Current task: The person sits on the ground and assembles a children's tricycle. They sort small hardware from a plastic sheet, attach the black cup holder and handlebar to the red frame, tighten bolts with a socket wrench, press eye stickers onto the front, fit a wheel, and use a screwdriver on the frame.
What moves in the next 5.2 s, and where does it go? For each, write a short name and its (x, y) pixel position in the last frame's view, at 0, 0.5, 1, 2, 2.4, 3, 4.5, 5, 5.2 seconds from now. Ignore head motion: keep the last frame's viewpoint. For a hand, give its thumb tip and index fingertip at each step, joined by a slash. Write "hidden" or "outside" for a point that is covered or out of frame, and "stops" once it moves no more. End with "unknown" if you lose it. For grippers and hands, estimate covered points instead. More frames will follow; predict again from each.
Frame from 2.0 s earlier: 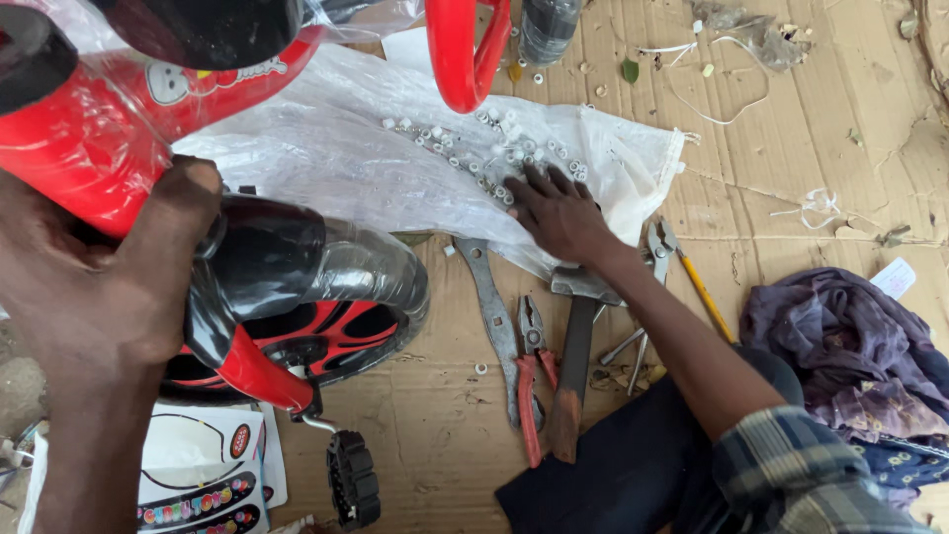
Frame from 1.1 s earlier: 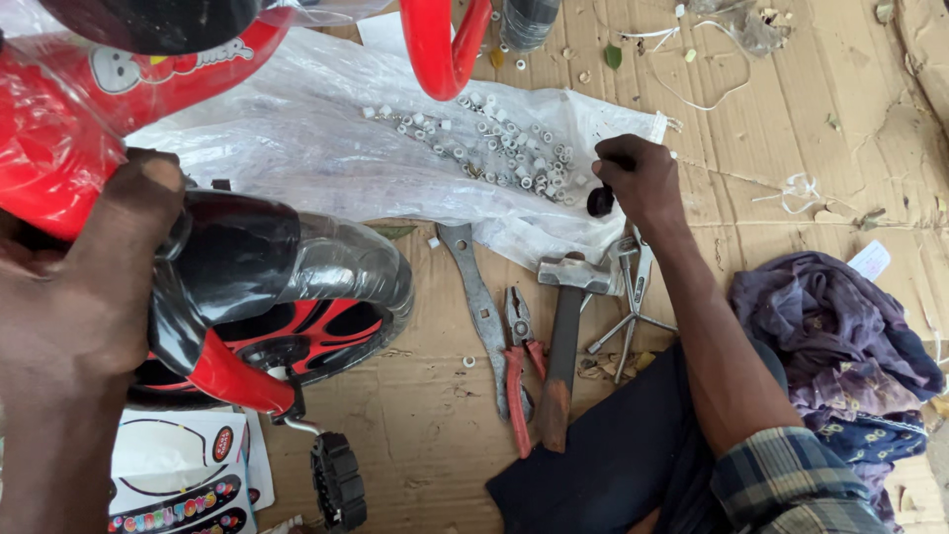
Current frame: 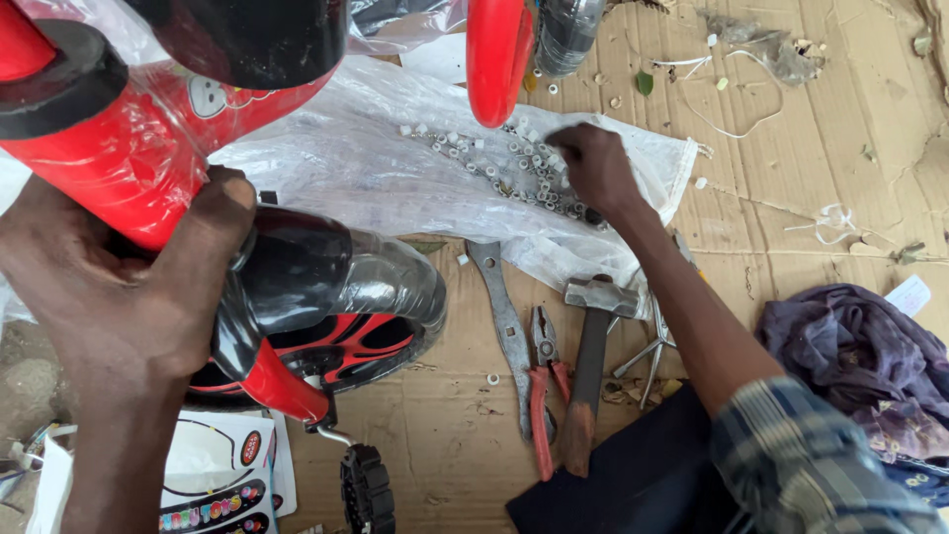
red and black children's tricycle: (148, 171) (138, 178) (144, 181) (154, 170) (155, 173) (142, 171) (179, 214) (169, 205) (175, 202)
white plastic sheet: (437, 163) (437, 163) (437, 163) (445, 171) (445, 166) (468, 165) (458, 196) (457, 184) (457, 184)
left hand: (228, 187)/(202, 181) (229, 190)/(205, 197) (234, 186)/(194, 160) (230, 193)/(186, 150) (221, 195)/(171, 130) (233, 188)/(177, 141) (207, 205)/(172, 192) (225, 190)/(198, 185) (222, 194)/(217, 192)
right hand: (565, 148)/(548, 138) (512, 123)/(520, 116) (575, 131)/(574, 127) (651, 171)/(702, 149) (635, 181)/(692, 156) (678, 147)/(695, 146) (624, 155)/(626, 142) (599, 155)/(601, 143) (587, 177)/(555, 155)

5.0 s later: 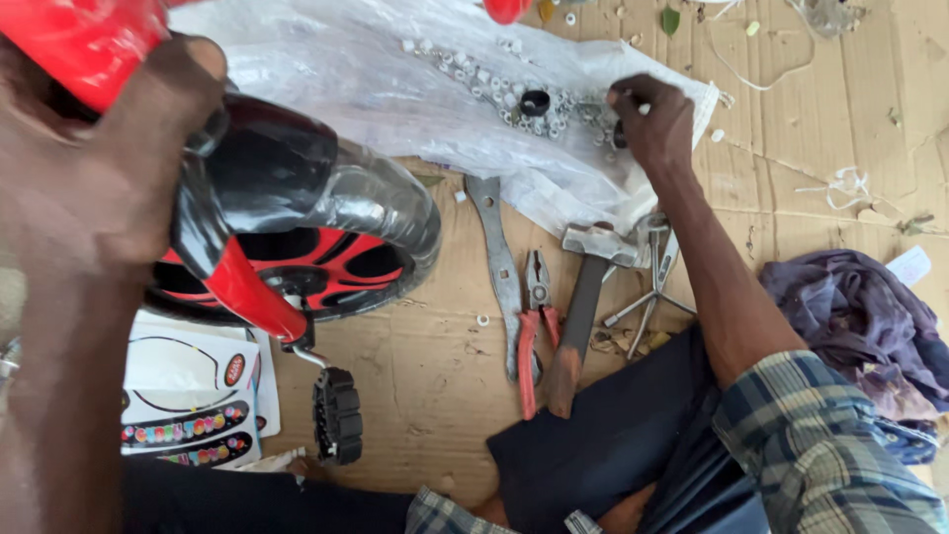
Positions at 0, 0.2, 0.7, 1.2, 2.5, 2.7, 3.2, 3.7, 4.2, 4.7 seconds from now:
red and black children's tricycle: (133, 82) (144, 80) (115, 50) (97, 34) (246, 185) (242, 190) (236, 199) (113, 18) outside (102, 16)
white plastic sheet: (460, 96) (460, 96) (460, 96) (460, 96) (493, 135) (486, 131) (473, 112) (473, 112) (484, 105) (511, 199)
left hand: (199, 70)/(168, 64) (196, 78)/(191, 77) (199, 66)/(166, 45) (198, 66)/(165, 65) (186, 76)/(189, 86) (192, 80)/(190, 93) (194, 71)/(186, 95) (207, 47)/(174, 50) (207, 61)/(161, 53) (204, 69)/(165, 38)
right hand: (613, 97)/(616, 84) (597, 120)/(566, 93) (558, 181)/(567, 152) (568, 202)/(587, 177) (601, 230)/(605, 222) (578, 231)/(585, 223) (608, 152)/(619, 141) (445, 158)/(437, 111) (607, 113)/(570, 111) (567, 239)/(558, 243)

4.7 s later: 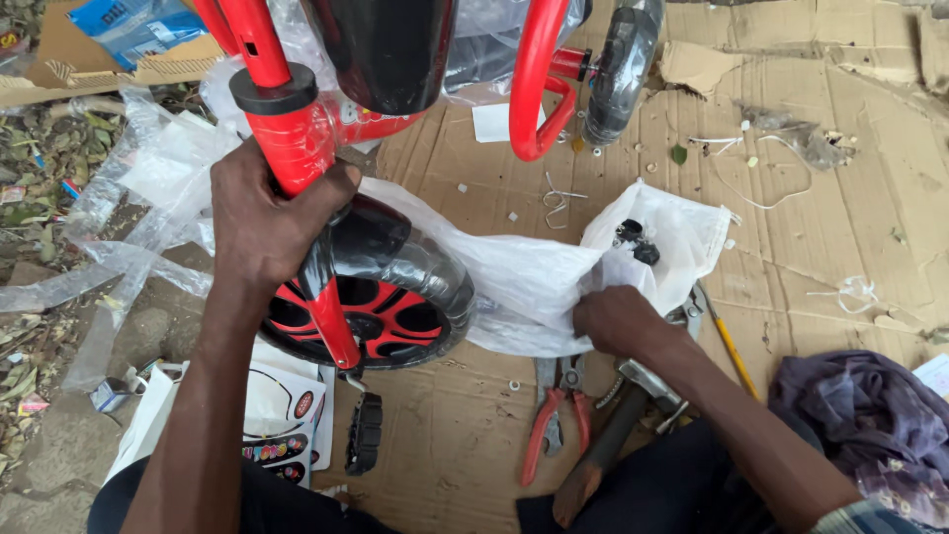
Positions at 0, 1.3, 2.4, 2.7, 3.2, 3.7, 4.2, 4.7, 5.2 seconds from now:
red and black children's tricycle: (304, 148) (396, 226) stops
white plastic sheet: (541, 282) (558, 240) (554, 247) (563, 253) (565, 266) stops
pile of small nuts, bolts and washers: (563, 211) (563, 211) (563, 211) (563, 211) (618, 255) (624, 248) (617, 254) stops
left hand: (346, 177)/(326, 160) (580, 307)/(480, 244) (603, 326)/(629, 299) (614, 332)/(627, 295) (617, 345)/(617, 332) (616, 342)/(614, 325) stops
right hand: (594, 327)/(586, 330) (705, 242)/(721, 220) (711, 272)/(732, 252) (729, 261)/(806, 216) (619, 260)/(646, 229) (670, 229)/(664, 227) (663, 263)/(629, 241) (670, 266)/(634, 241) (665, 276)/(627, 253)

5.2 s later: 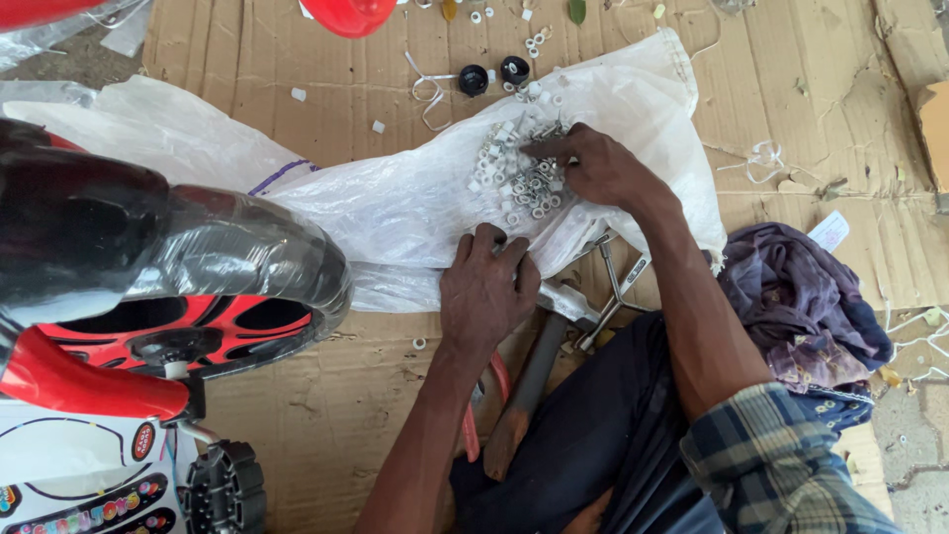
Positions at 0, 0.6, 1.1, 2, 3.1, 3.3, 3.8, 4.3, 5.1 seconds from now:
red and black children's tricycle: (96, 245) (96, 245) (96, 245) outside outside outside outside outside outside
small silver bolt: hidden hidden hidden (458, 304) outside outside outside outside outside
left hand: (528, 260)/(523, 246) (527, 260)/(524, 245) (536, 258)/(526, 236) (50, 240)/outside outside outside outside outside outside
right hand: (575, 171)/(530, 150) (583, 132)/(569, 111) (591, 146)/(589, 136) (467, 324)/(466, 302) outside outside outside outside outside

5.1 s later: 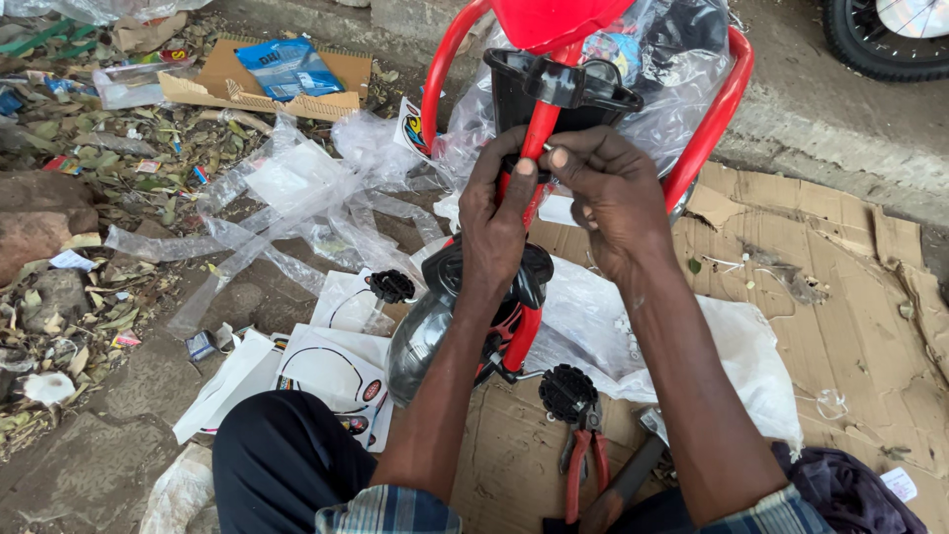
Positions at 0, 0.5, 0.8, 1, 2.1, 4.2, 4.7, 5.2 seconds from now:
right hand: (555, 158)/(555, 152) (552, 158)/(558, 150) (549, 157)/(566, 150) (565, 150)/(570, 145) (555, 140)/(559, 148) (535, 486)/(532, 467) (520, 483)/(519, 466) (521, 490)/(520, 470)

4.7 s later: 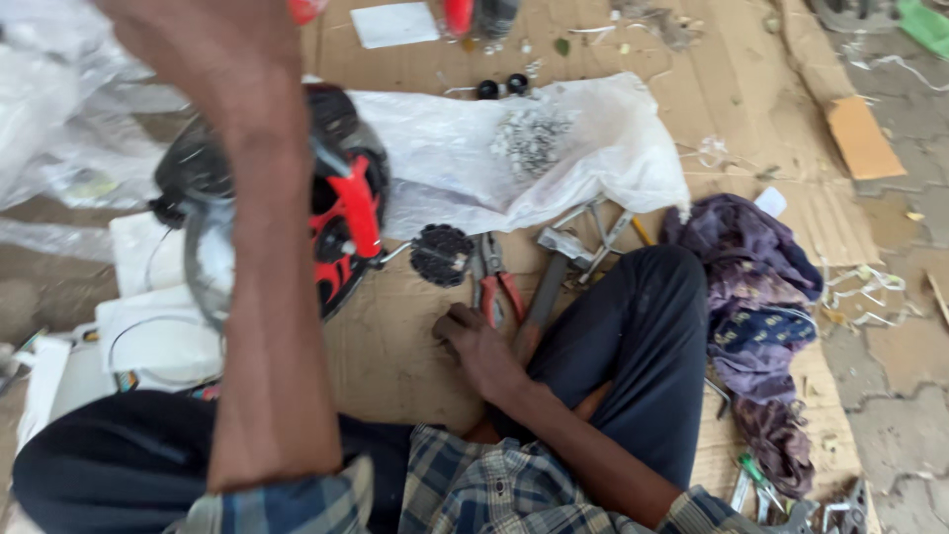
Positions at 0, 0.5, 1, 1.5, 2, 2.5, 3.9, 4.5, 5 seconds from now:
red and black children's tricycle: hidden hidden outside (276, 21) (316, 28) (325, 26) (311, 33) stops
red-handled pliers: (497, 285) (497, 285) (492, 291) (534, 259) (549, 218) (563, 40) (549, 83) (564, 59) (385, 108)
right hand: (449, 348)/(441, 334) (452, 353)/(444, 337) (482, 298)/(509, 269) (552, 233)/(538, 234) (588, 204)/(526, 195) (502, 76)/(500, 65) (442, 80)/(452, 79) (468, 44)/(484, 66) (394, 109)/(391, 86)

